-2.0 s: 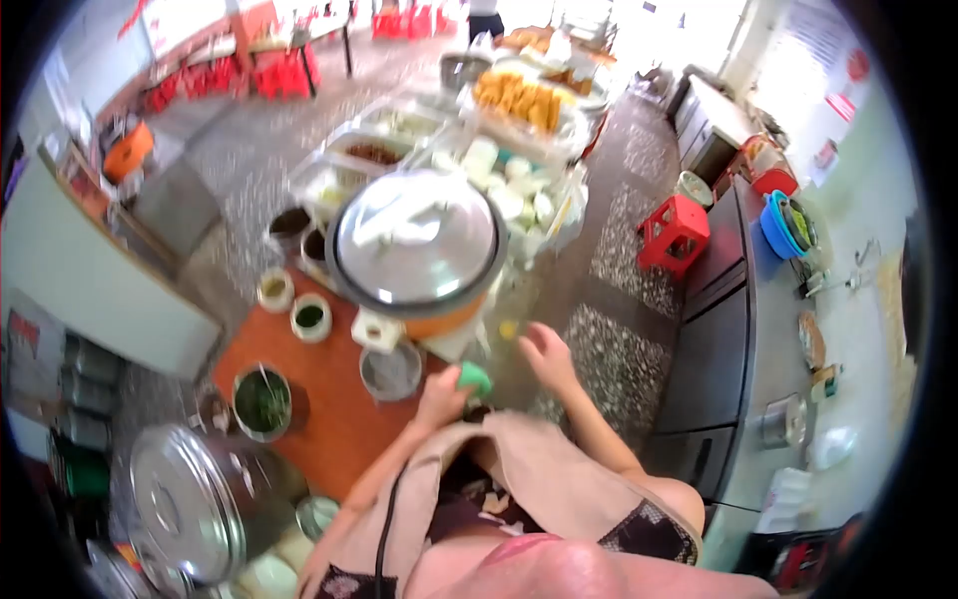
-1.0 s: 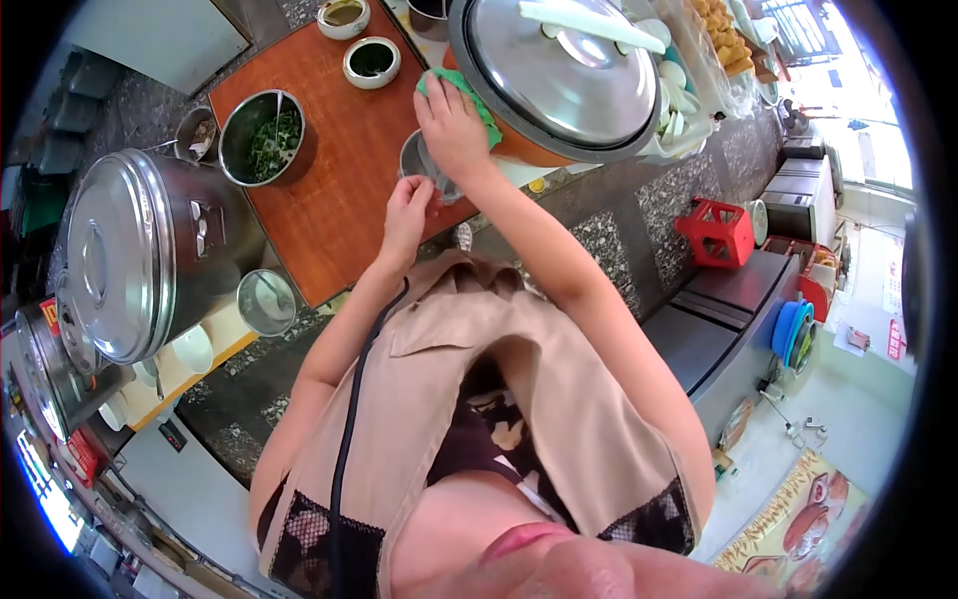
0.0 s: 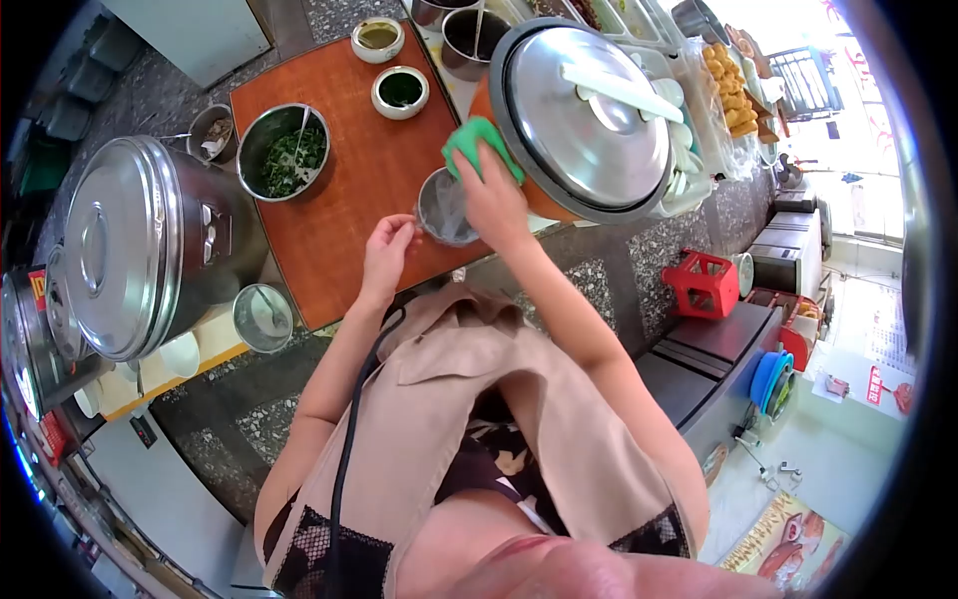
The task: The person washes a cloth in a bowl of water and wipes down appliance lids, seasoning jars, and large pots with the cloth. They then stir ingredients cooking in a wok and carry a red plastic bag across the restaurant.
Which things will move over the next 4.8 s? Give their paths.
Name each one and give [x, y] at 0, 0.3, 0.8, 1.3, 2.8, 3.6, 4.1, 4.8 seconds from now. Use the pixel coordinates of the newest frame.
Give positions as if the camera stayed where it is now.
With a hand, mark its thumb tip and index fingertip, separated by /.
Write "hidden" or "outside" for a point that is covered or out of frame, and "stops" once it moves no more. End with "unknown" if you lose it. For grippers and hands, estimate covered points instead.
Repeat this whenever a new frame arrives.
green cloth: [479, 147] [470, 129] [473, 133] [424, 159] [435, 95] [455, 72] [463, 43] [443, 101]
small steel sauce pot with ladle: [473, 42] [473, 42] [473, 42] [473, 42] [443, 19] [638, 38] [683, 60] outside
left hand: [405, 224]/[410, 219] [402, 230]/[406, 226] [416, 206]/[419, 201] [403, 185]/[416, 159] [461, 85]/[448, 86] [465, 76]/[476, 62] [482, 54]/[490, 40] [461, 108]/[476, 98]
right hand: [474, 182]/[460, 152] [460, 159]/[442, 130] [465, 166]/[448, 142] [442, 225]/[438, 154] [439, 45]/[443, 41] [675, 66]/[661, 67] [709, 88]/[696, 88] outside/[575, 3]

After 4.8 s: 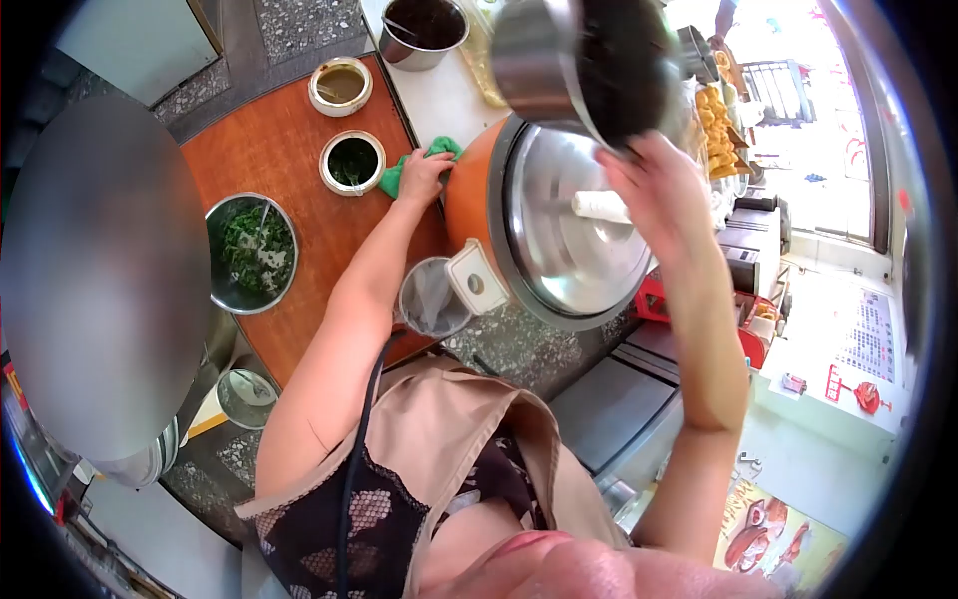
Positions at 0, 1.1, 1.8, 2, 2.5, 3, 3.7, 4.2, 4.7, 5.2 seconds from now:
green cloth: [416, 165] [348, 470] [276, 577] [106, 469] [97, 480] [78, 407] [102, 429] [106, 432] [82, 484] hidden
small steel sauce pot with ladle: [587, 63] [437, 102] stops
left hand: [437, 173]/[453, 162] [345, 482]/[343, 473] [298, 594]/[274, 578] [210, 550]/[195, 542] [98, 493]/[79, 486] [104, 474]/[78, 462] [112, 511]/[94, 496] [110, 503]/[97, 494] [93, 505]/[82, 493] [89, 510]/[81, 500]
right hand: [637, 138]/[616, 134] [312, 232]/[311, 223] [273, 580]/[245, 574] [116, 472]/[90, 462] [115, 490]/[97, 487] [83, 408]/[71, 398] [119, 438]/[98, 429] [124, 441]/[95, 426] [84, 478]/[65, 474] unknown

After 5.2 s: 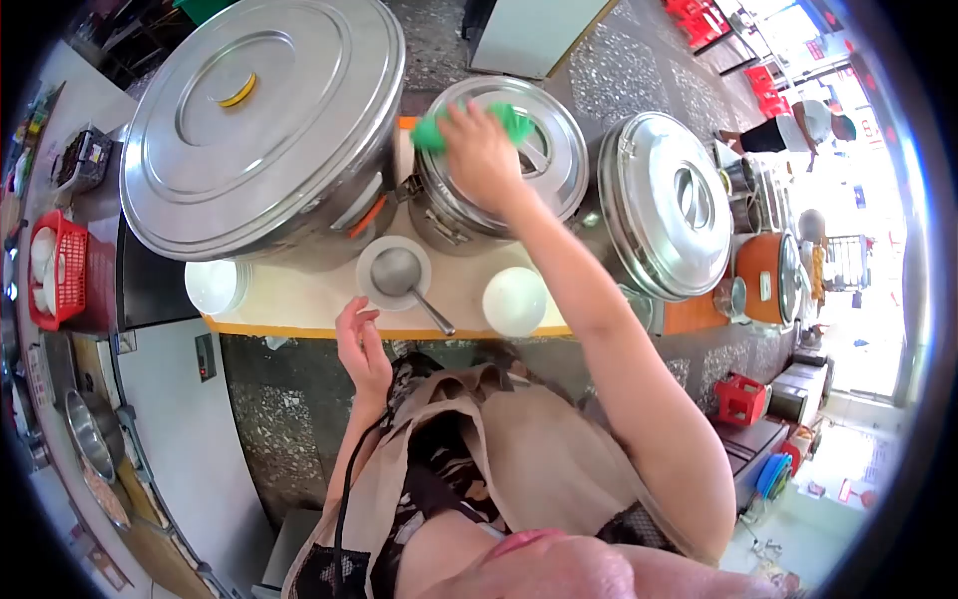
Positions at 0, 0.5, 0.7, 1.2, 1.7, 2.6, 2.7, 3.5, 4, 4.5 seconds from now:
green cloth: [472, 127] [528, 97] [330, 30] [126, 120] [224, 11] [208, 179] [251, 85] [268, 98] [259, 54] outside
left hand: [368, 323]/[357, 300] [261, 342]/[243, 323] [131, 252]/[107, 231] [107, 204]/[102, 173] [107, 161]/[101, 139] [128, 133]/[117, 109] [145, 137]/[126, 108] [132, 134]/[117, 116] [130, 130]/[120, 113] [108, 146]/[101, 142]
right hand: [462, 147]/[454, 117] [537, 88]/[538, 72] [344, 43]/[353, 4] [135, 129]/[138, 110] [228, 44]/[239, 33] [235, 190]/[213, 161] [275, 89]/[254, 70] [282, 83]/[285, 89] [272, 49]/[275, 49] [306, 11]/outside

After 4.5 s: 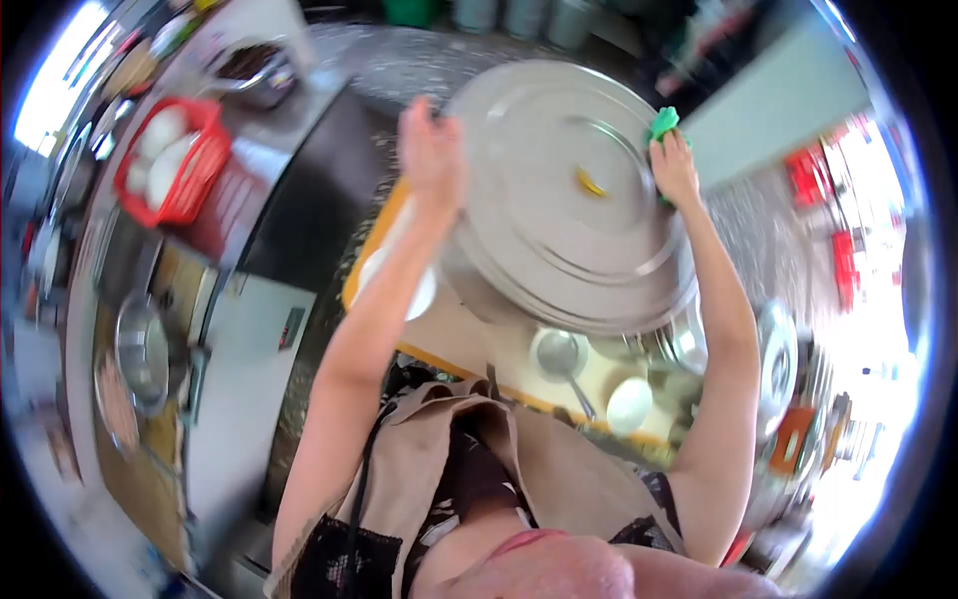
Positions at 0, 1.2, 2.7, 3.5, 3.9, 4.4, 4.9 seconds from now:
green cloth: [663, 129] [243, 158] [177, 344] [163, 336] [145, 332] [162, 336] [146, 340]
left hand: [454, 123]/[426, 103] [175, 223]/[174, 208] [139, 330]/[147, 340] [147, 343]/[149, 351] [135, 332]/[134, 334] [158, 345]/[153, 352] [135, 332]/[140, 337]
right hand: [653, 143]/[663, 128] [243, 161]/[252, 156] [164, 320]/[176, 333] [155, 314]/[165, 322] [147, 326]/[147, 343] [156, 323]/[173, 316] [147, 327]/[147, 345]

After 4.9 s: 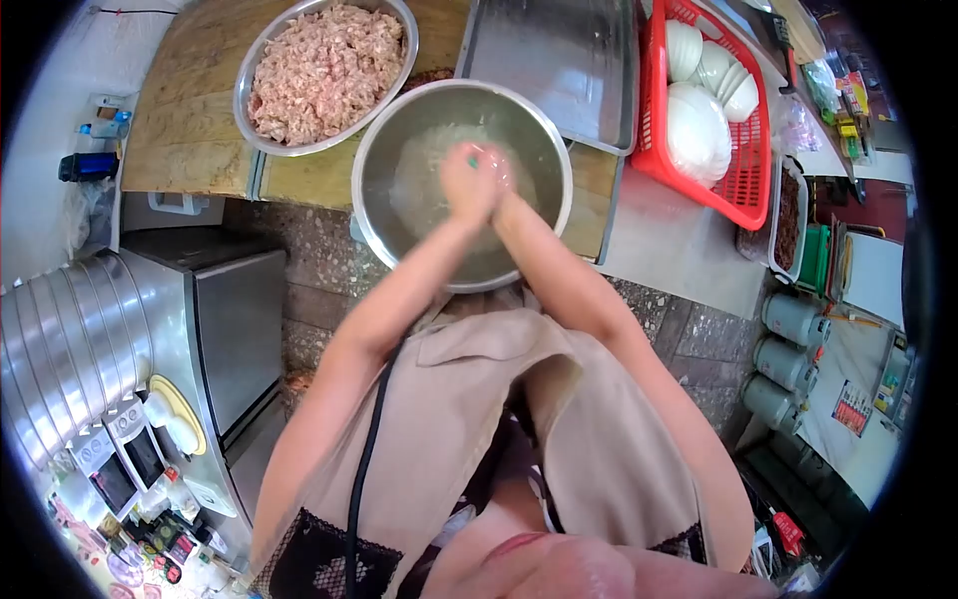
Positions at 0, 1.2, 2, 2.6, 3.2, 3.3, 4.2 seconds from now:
green cloth: [474, 160] [462, 170] [483, 172] [472, 215] [481, 200] [470, 204] [813, 329]
left hand: [488, 149]/[478, 154] [453, 186]/[444, 175] [447, 205]/[448, 166] [451, 186]/[468, 173] [501, 224]/[498, 219] [485, 227]/[478, 221] [813, 314]/[805, 316]
right hand: [491, 146]/[460, 153] [521, 176]/[515, 152] [489, 162]/[469, 171] [454, 212]/[462, 204] [494, 197]/[486, 181] [479, 196]/[474, 184] [820, 339]/[826, 331]

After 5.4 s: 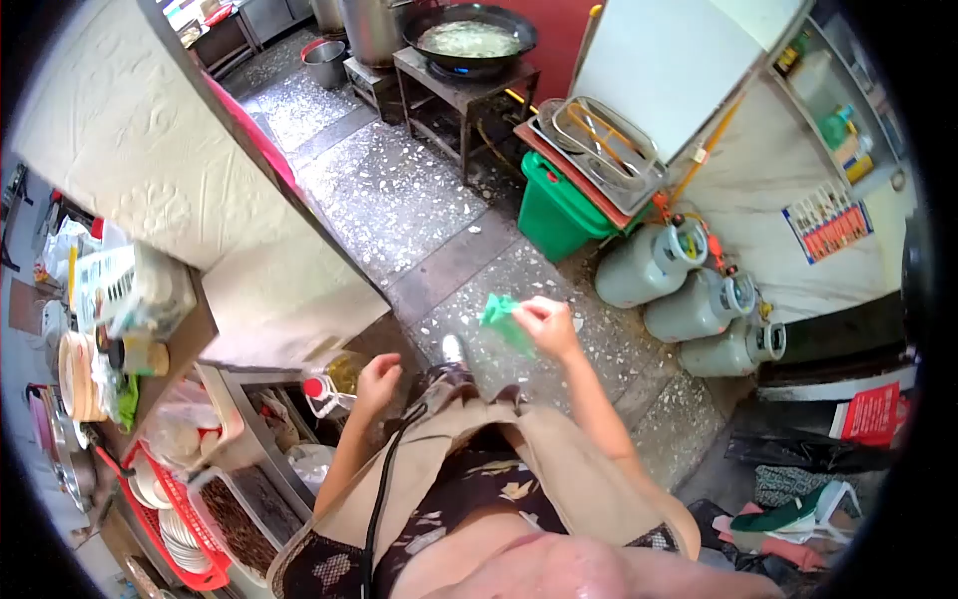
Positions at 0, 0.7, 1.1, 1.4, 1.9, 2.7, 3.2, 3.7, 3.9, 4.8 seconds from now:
green cloth: [506, 319] [368, 109] [385, 151] [389, 172] [389, 174] [393, 177] [394, 179] [379, 161] [340, 122] [217, 175]
left hand: [396, 368]/[396, 358] [376, 109]/[385, 109] [383, 148]/[390, 145] [398, 165]/[401, 168] [398, 168]/[401, 170] [401, 171]/[405, 172] [401, 173]/[406, 175] [383, 154]/[387, 154] [342, 114]/[349, 113] [216, 176]/[216, 181]
right hand: [517, 313]/[519, 312] [370, 85]/[366, 93] [509, 118]/[507, 126] [515, 114]/[516, 116] [511, 113]/[510, 112] [509, 111]/[507, 113] [510, 114]/[506, 114] [483, 133]/[481, 147] [407, 127]/[407, 133] [162, 237]/[158, 236]

